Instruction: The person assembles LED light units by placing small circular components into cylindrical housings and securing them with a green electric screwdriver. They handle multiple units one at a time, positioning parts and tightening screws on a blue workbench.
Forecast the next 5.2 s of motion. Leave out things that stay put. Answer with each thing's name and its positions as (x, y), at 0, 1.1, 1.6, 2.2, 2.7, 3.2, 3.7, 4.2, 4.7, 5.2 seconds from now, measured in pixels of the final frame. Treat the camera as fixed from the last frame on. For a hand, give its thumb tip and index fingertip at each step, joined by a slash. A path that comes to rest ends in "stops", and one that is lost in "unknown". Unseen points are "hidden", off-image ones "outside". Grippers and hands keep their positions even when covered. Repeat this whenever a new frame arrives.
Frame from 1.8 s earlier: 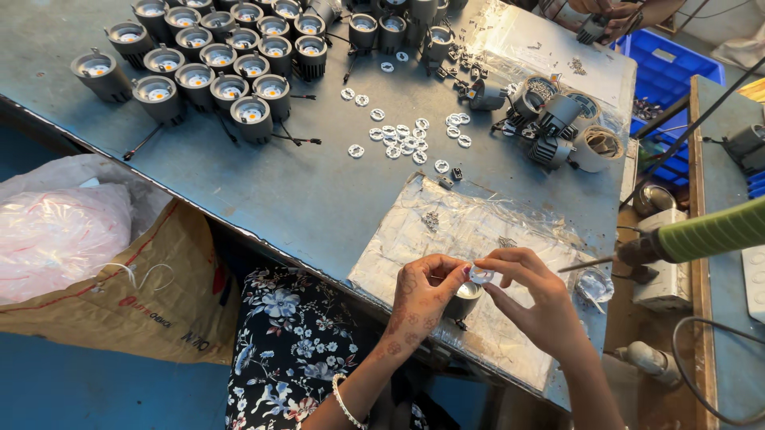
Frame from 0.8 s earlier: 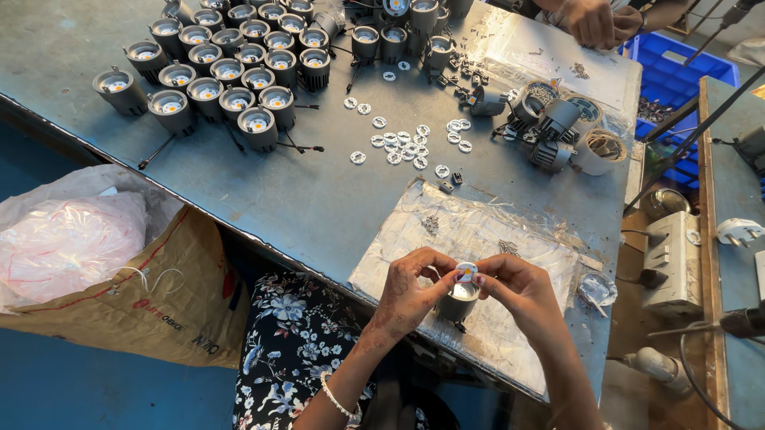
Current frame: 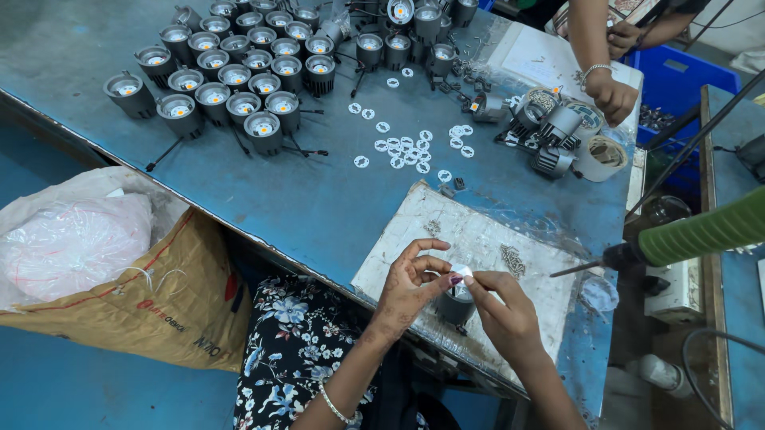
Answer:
thin paste applicator stick: (601, 314) (601, 314) (601, 314) (601, 314) (601, 314) (601, 314) (601, 314) (606, 312) (617, 300) (615, 299)
left hand: (456, 281)/(448, 248) (449, 273)/(458, 265) (458, 281)/(463, 267) (457, 275)/(461, 260) (451, 273)/(452, 249) (458, 278)/(459, 257) (458, 285)/(460, 274) stops
right hand: (472, 289)/(468, 276) (475, 292)/(467, 282) (479, 285)/(476, 272) (477, 287)/(473, 279) (468, 293)/(469, 276) (471, 286)/(473, 281) (481, 290)/(478, 284) (608, 320)/(627, 308) (624, 304)/(628, 298) (626, 303)/(623, 302)

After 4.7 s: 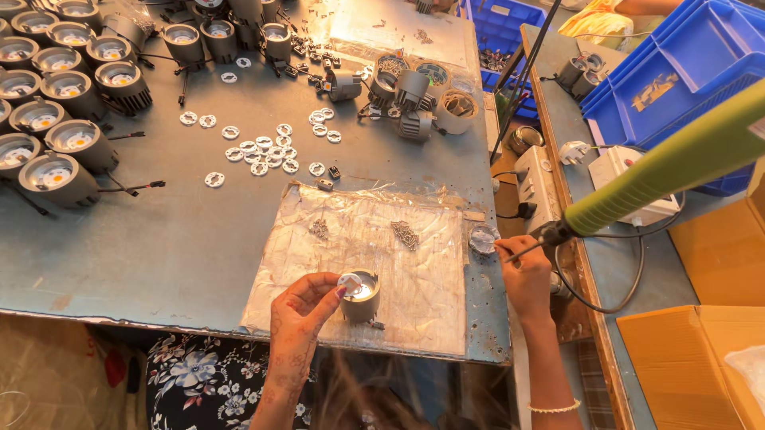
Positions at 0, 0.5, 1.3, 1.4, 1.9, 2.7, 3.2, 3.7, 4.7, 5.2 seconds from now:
thin paste applicator stick: (494, 245) (495, 241) (454, 280) (425, 289) (376, 282) (370, 298) (383, 291) (378, 293) (385, 299) (389, 296)
right hand: (498, 248)/(500, 242) (502, 243)/(500, 242) (484, 279)/(475, 276) (456, 287)/(448, 283) (398, 286)/(396, 281) (394, 311)/(376, 302) (403, 301)/(396, 292) (398, 299)/(390, 295) (402, 313)/(390, 305) (407, 311)/(401, 306)

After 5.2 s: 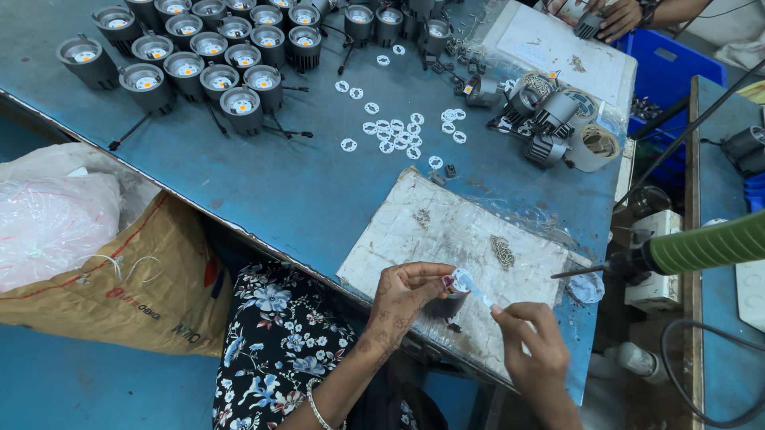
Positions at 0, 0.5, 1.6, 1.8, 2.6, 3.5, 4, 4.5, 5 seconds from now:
white round LED chip holder: (461, 281) (462, 281) (466, 282) (465, 284) (462, 286) (447, 285) stops
thin paste applicator stick: (483, 299) (502, 295) (605, 303) stops
left hand: (446, 283)/(452, 270) (447, 282)/(451, 268) (453, 285)/(457, 271) (451, 286)/(458, 273) (442, 301)/(456, 285) (429, 300)/(437, 289) (430, 299)/(433, 285) (436, 295)/(435, 284) (438, 293)/(436, 280)
right hand: (500, 318)/(498, 311) (526, 313)/(521, 314) (488, 301)/(483, 280) (478, 295)/(472, 281) (478, 290)/(465, 281) (465, 286)/(453, 278) (459, 297)/(461, 277) (462, 295)/(461, 280) (463, 290)/(459, 280)

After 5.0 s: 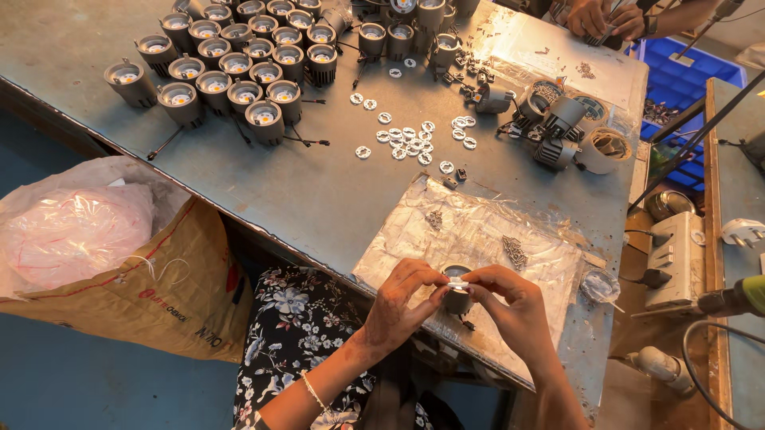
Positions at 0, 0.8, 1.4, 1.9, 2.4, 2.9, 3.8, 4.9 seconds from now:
grey cylindrical LED housing: (455, 293) (455, 293) (455, 293) (455, 293) (455, 293) (455, 293) (455, 293) (467, 320)
white round LED chip holder: (458, 284) (457, 270) (460, 262) (471, 271) (463, 266) (465, 266) (469, 273) (483, 323)
left hand: (446, 292)/(443, 280) (448, 272)/(445, 267) (451, 263)/(448, 259) (458, 272)/(456, 265) (454, 266)/(451, 264) (455, 267)/(453, 263) (460, 273)/(457, 268) (470, 348)/(457, 298)
right hand: (471, 291)/(467, 281) (467, 278)/(464, 271) (474, 272)/(469, 264) (480, 276)/(477, 272) (479, 283)/(475, 278) (475, 281)/(472, 274) (481, 276)/(477, 274) (497, 327)/(491, 326)

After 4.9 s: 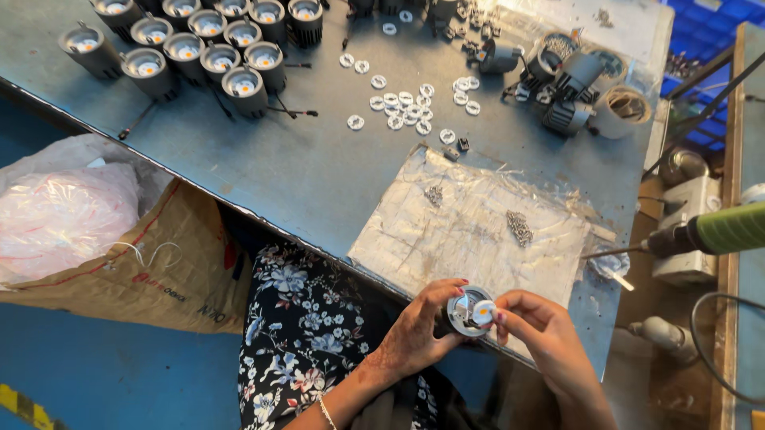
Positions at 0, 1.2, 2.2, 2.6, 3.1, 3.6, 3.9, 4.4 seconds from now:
grey cylindrical LED housing: (467, 312) (466, 298) (470, 302) (470, 298) (479, 314) (484, 338) (477, 315) (475, 315)
white round LED chip holder: (484, 312) (471, 301) (472, 305) (473, 300) (483, 315) (488, 334) (478, 315) (472, 310)
left hand: (470, 338)/(457, 288) (468, 333)/(472, 293) (468, 335)/(476, 298) (471, 331)/(470, 298) (476, 349)/(480, 315) (471, 356)/(479, 340) (464, 339)/(477, 318) (455, 341)/(479, 317)
right hand: (499, 316)/(493, 315) (487, 302)/(484, 302) (484, 304)/(488, 306) (504, 306)/(506, 307) (494, 346)/(492, 328) (473, 362)/(465, 359) (484, 352)/(487, 344) (470, 344)/(484, 294)

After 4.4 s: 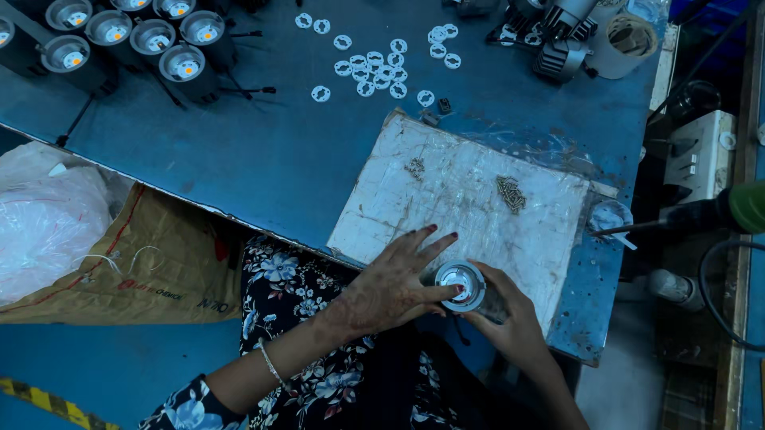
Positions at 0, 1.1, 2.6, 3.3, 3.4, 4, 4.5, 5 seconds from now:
left hand: (441, 319)/(465, 293) (451, 297)/(454, 283) (452, 300)/(464, 276) (449, 284)/(454, 274) (449, 283)/(453, 274) (442, 290)/(456, 260) (442, 291)/(454, 263) (447, 289)/(456, 267)

